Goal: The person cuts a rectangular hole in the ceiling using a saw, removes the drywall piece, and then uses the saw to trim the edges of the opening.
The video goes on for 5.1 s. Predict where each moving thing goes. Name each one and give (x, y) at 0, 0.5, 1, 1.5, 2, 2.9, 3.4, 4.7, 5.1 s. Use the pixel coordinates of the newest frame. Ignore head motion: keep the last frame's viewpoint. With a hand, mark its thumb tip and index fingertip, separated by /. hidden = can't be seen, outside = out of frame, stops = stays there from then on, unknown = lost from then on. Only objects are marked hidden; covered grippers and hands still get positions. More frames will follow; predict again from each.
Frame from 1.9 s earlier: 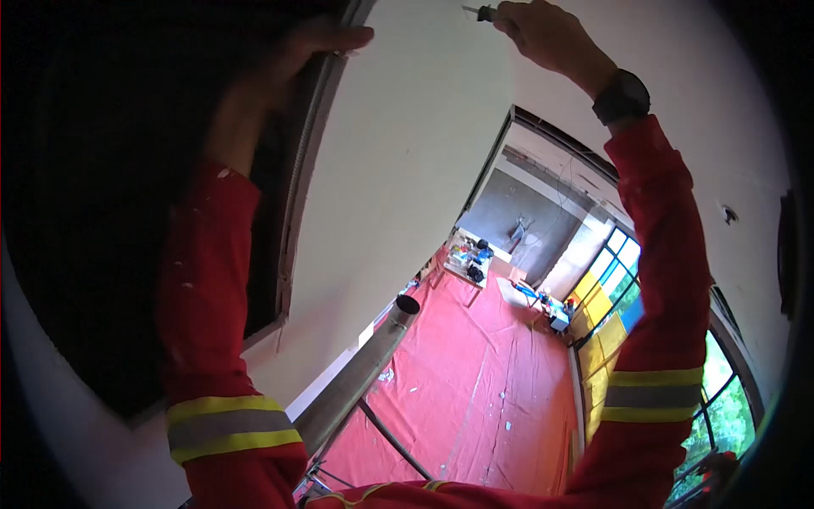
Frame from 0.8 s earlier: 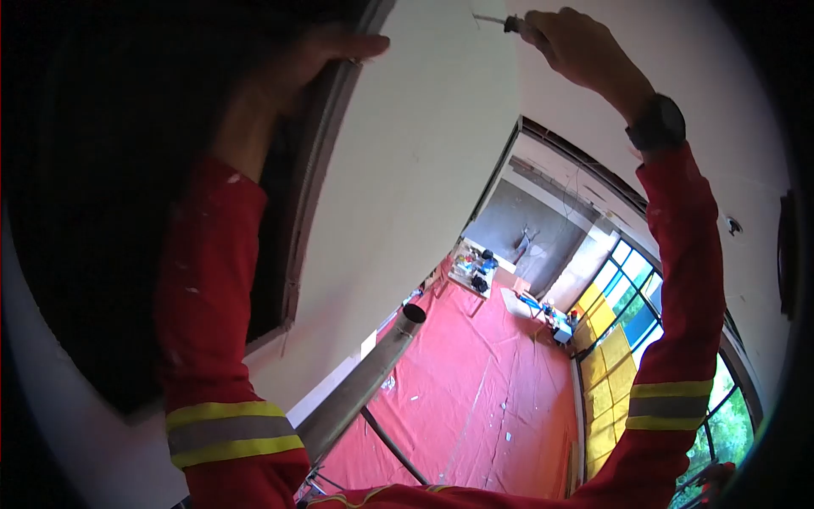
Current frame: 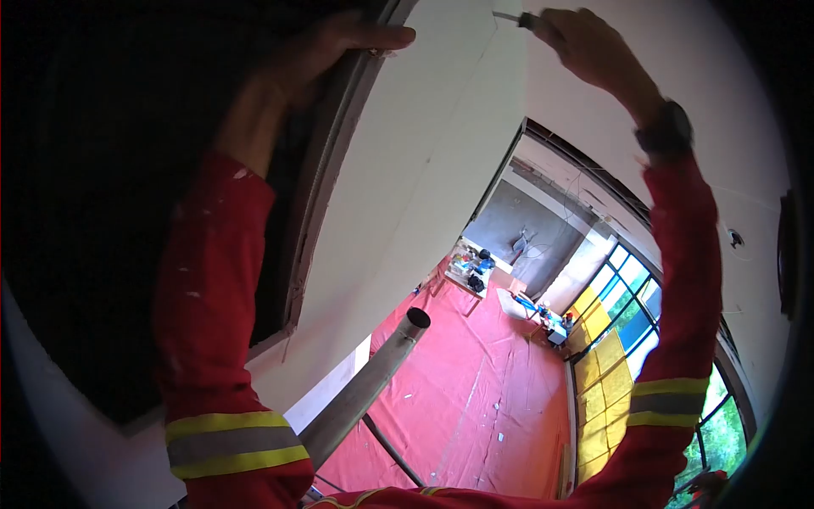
small hand saw with thin blade: (527, 20) (502, 15) (527, 23) (498, 13) (536, 26) (505, 16) (527, 20) (529, 21) (522, 22)
left hand: (387, 40)/(378, 43) (414, 38)/(396, 46) (418, 38)/(402, 46) (402, 41)/(392, 43) (397, 40)/(387, 38) (398, 46)/(380, 41) (390, 25)/(375, 36) outside (425, 1)/outside
right hand: (541, 27)/(547, 29) (517, 22)/(523, 21) (546, 30)/(551, 30) (507, 22)/(515, 20) (545, 34)/(548, 31) (517, 28)/(522, 23) (532, 29)/(539, 24) (540, 27)/(545, 24) (536, 35)/(540, 30)

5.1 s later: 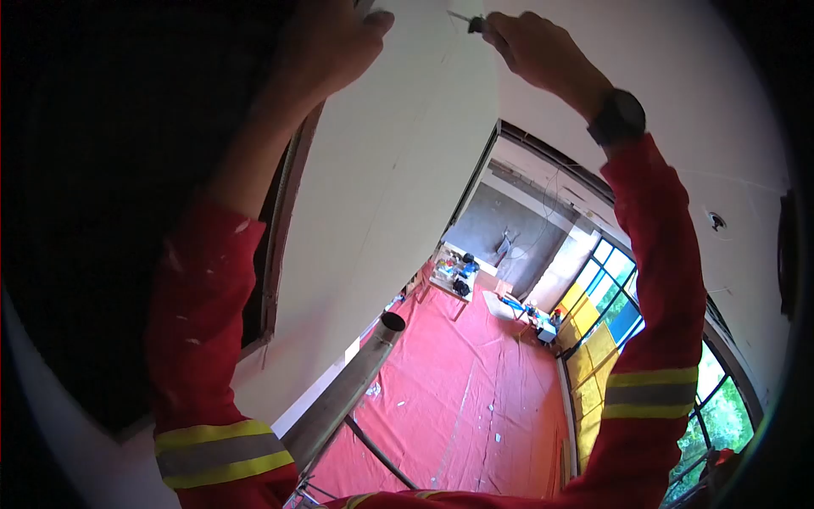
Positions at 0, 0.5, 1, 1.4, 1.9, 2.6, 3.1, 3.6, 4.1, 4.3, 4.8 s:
small hand saw with thin blade: (477, 24) (497, 27) (483, 24) (473, 17) (455, 12) (496, 13) (600, 167) (563, 341) (508, 335) (493, 350) (488, 367)
left hand: (375, 13)/outside (377, 15)/outside (383, 11)/outside (381, 11)/outside (379, 14)/outside (380, 15)/outside (408, 9)/outside (580, 252)/(615, 240) (488, 302)/(492, 297) (475, 312)/(483, 306) (468, 338)/(478, 329)
right hand: (491, 36)/(496, 31) (506, 34)/(507, 31) (505, 36)/(507, 29) (483, 23)/(490, 21) (464, 22)/(464, 13) (510, 19)/(513, 21) (613, 186)/(614, 163) (556, 354)/(569, 335) (499, 350)/(510, 326) (487, 367)/(495, 341) (481, 381)/(486, 362)

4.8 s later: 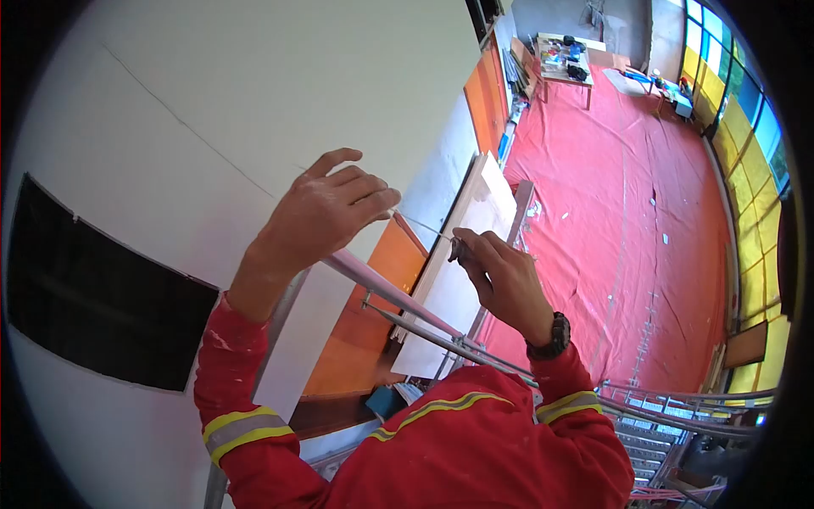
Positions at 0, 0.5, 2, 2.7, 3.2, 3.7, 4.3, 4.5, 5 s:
small hand saw with thin blade: (454, 246) (544, 309) (524, 415) (511, 382) (501, 384) (518, 325) (508, 321) (482, 341) (507, 328)
left hand: (384, 218)/(390, 200) (443, 259)/(438, 255) (460, 384)/(449, 374) (470, 371)/(453, 358) (455, 276)/(456, 281) (448, 151)/(452, 143) (454, 184)/(472, 207) (471, 197)/(482, 225) (440, 201)/(458, 225)
right hand: (465, 263)/(459, 233) (495, 294)/(494, 276) (467, 379)/(474, 370) (491, 392)/(493, 374) (520, 396)/(566, 370) (505, 344)/(516, 324) (508, 334)/(506, 312) (485, 353)/(484, 331) (510, 339)/(507, 320)

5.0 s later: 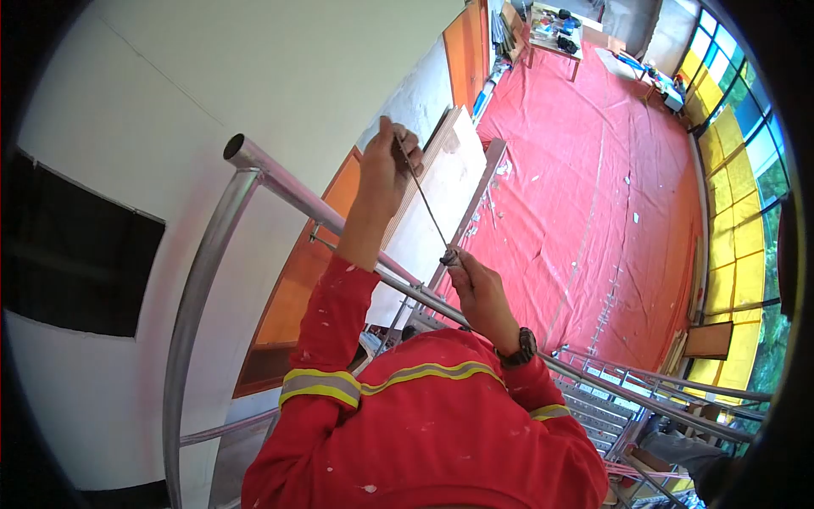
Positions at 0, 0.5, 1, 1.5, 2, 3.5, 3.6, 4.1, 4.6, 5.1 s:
small hand saw with thin blade: (449, 253) (448, 249) (434, 208) hidden hidden hidden hidden hidden hidden hidden
left hand: (381, 113)/(399, 140) (355, 139)/(380, 145) (303, 184)/(321, 177) (273, 248)/(284, 241) (188, 240)/(207, 227) (180, 251)/(200, 265) (179, 253)/(201, 269) (154, 254)/(172, 241) (70, 162)/(64, 173) (73, 158)/(85, 171)
right hand: (452, 267)/(450, 247) (454, 262)/(453, 241) (438, 230)/(436, 198) unknown

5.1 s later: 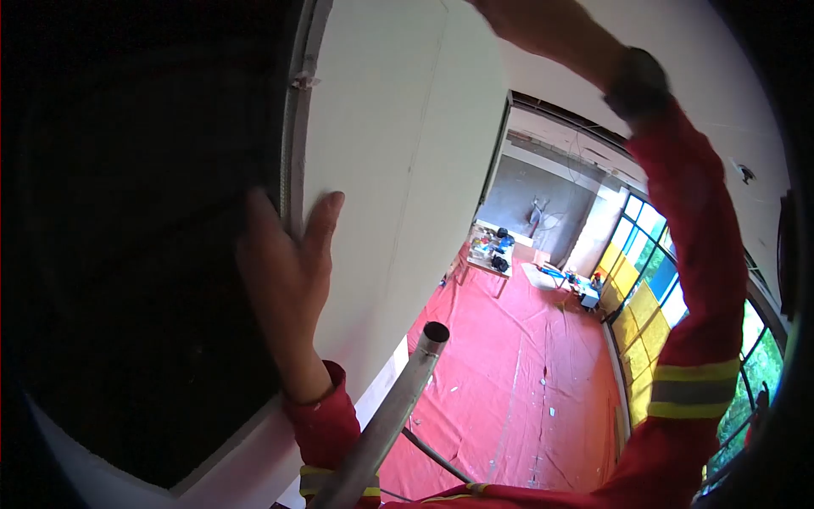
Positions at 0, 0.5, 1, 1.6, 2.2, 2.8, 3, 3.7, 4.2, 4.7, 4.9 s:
left hand: (338, 192)/(285, 215) (337, 197)/(285, 213) (338, 199)/(289, 210) (336, 200)/(290, 203) (338, 198)/(297, 204) (336, 199)/(280, 195) (344, 209)/(295, 210) stops
right hand: outside/(493, 5) outside outside outside outside outside outside outside outside outside outside

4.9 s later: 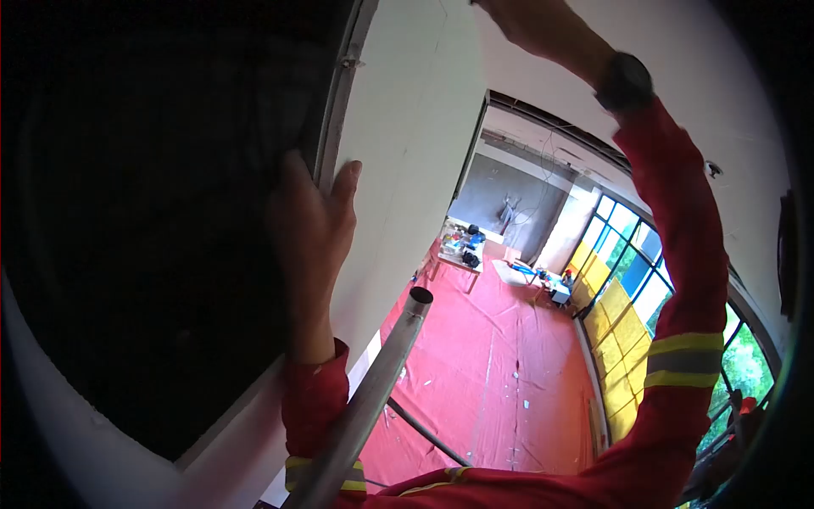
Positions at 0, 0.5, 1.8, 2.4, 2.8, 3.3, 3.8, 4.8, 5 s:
small hand saw with thin blade: (473, 3) hidden outside (480, 1) outside outside outside (495, 4) hidden
right hand: outside outside outside (487, 4)/(491, 2) outside outside/(479, 2) outside (500, 7)/(502, 9) outside

